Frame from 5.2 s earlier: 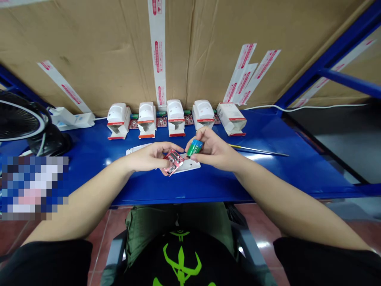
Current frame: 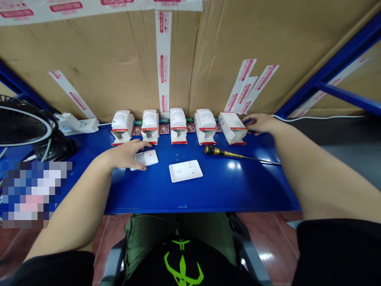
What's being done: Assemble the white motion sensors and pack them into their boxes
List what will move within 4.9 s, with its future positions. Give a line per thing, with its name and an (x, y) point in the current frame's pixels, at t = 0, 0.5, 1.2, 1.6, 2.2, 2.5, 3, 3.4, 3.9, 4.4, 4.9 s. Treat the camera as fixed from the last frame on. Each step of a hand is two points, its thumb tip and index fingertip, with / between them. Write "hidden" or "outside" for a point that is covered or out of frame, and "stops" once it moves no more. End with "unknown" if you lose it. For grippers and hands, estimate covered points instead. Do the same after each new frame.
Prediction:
white motion sensor front cover: (145, 160) (145, 159) (150, 154) (148, 154) (148, 154) (147, 154) (147, 155) (147, 154) (146, 155) (148, 156) (164, 158)
left hand: (145, 168)/(152, 147) (147, 166)/(154, 147) (152, 160)/(158, 146) (150, 160)/(157, 147) (150, 161)/(157, 147) (150, 161)/(157, 148) (150, 161)/(157, 148) (150, 161)/(156, 148) (150, 161)/(157, 149) (151, 161)/(157, 149) (168, 164)/(172, 148)
right hand: (241, 129)/(236, 125) (239, 127)/(234, 125) (189, 150)/(184, 151) (178, 159)/(175, 162) (185, 156)/(178, 161) (184, 159)/(177, 164) (183, 159)/(180, 165) (183, 160)/(179, 166) (181, 162)/(181, 168) (177, 179)/(176, 183) (196, 185)/(183, 165)

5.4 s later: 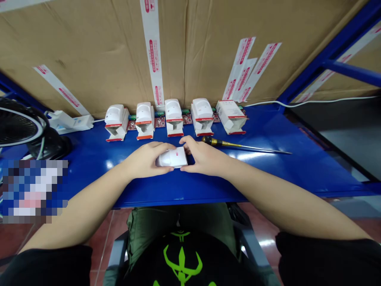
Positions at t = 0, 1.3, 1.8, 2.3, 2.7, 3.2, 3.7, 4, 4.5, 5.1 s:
white motion sensor front cover: (172, 158) (171, 158) (171, 159) (172, 159) (171, 159) (171, 159) (174, 158) (172, 159) (173, 152) (204, 137)
left hand: (172, 168)/(176, 152) (168, 168)/(174, 152) (169, 170)/(174, 153) (170, 169)/(176, 155) (169, 170)/(174, 154) (170, 172)/(175, 153) (167, 157)/(172, 146) (169, 160)/(173, 146) (173, 155)/(172, 135) (169, 151)/(168, 135)
right hand: (181, 170)/(176, 148) (182, 168)/(175, 150) (182, 168)/(176, 151) (181, 168)/(177, 156) (182, 167)/(178, 157) (182, 167)/(179, 157) (185, 163)/(178, 149) (183, 163)/(176, 150) (176, 168)/(170, 144) (204, 157)/(195, 132)

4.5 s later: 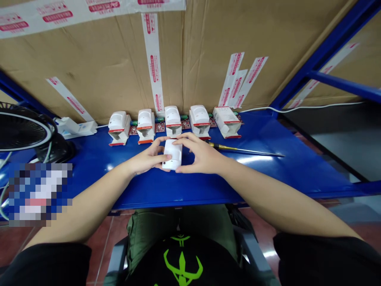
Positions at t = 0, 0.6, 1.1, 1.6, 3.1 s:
white motion sensor front cover: (172, 155) (201, 141) (230, 112) stops
left hand: (172, 157)/(172, 139) (169, 154)/(167, 139) (167, 159)/(167, 148) (165, 160)/(167, 149) (102, 110)/(99, 122)
right hand: (175, 170)/(169, 147) (201, 159)/(192, 136) (225, 121)/(223, 106) (225, 121)/(224, 104) (256, 135)/(260, 135)

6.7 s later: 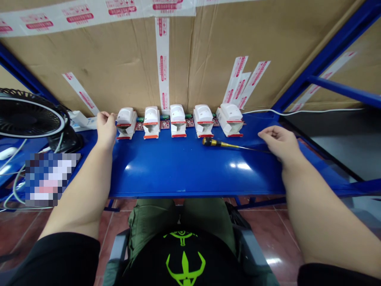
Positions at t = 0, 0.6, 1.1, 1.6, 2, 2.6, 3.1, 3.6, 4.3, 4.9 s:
white motion sensor front cover: (125, 116) (125, 116) (125, 116) (125, 116) (125, 116) (125, 116) (126, 116) (126, 110) (182, 152) (184, 152)
left hand: (113, 113)/(106, 117) (114, 114)/(107, 117) (114, 111)/(106, 118) (117, 118)/(111, 119) (119, 121)/(115, 120) (120, 121)/(117, 120) (132, 123)/(128, 116) (132, 117)/(124, 113) (178, 161)/(173, 151) (180, 160)/(183, 146)
right hand: (250, 131)/(261, 134) (252, 133)/(261, 135) (252, 130)/(261, 135) (251, 134)/(256, 135) (243, 135)/(250, 137) (241, 125)/(244, 130) (237, 129)/(240, 132) (232, 129)/(239, 134) (193, 160)/(186, 151) (189, 154)/(181, 144)

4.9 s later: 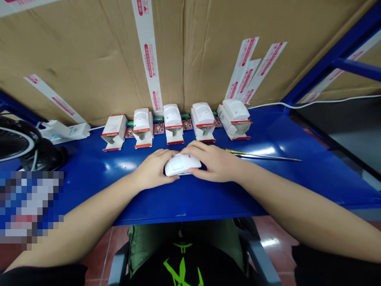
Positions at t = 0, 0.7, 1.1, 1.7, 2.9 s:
white motion sensor front cover: (182, 164) (201, 172) (193, 196) (188, 191) (188, 191)
white sensor back plate: (180, 173) (180, 167) (180, 167) (181, 168) (177, 163)
left hand: (178, 176)/(181, 157) (159, 176)/(167, 152) unknown
right hand: (188, 170)/(179, 157) (205, 173)/(198, 164) (201, 202)/(194, 189) (196, 180)/(191, 172) (195, 162)/(183, 166)

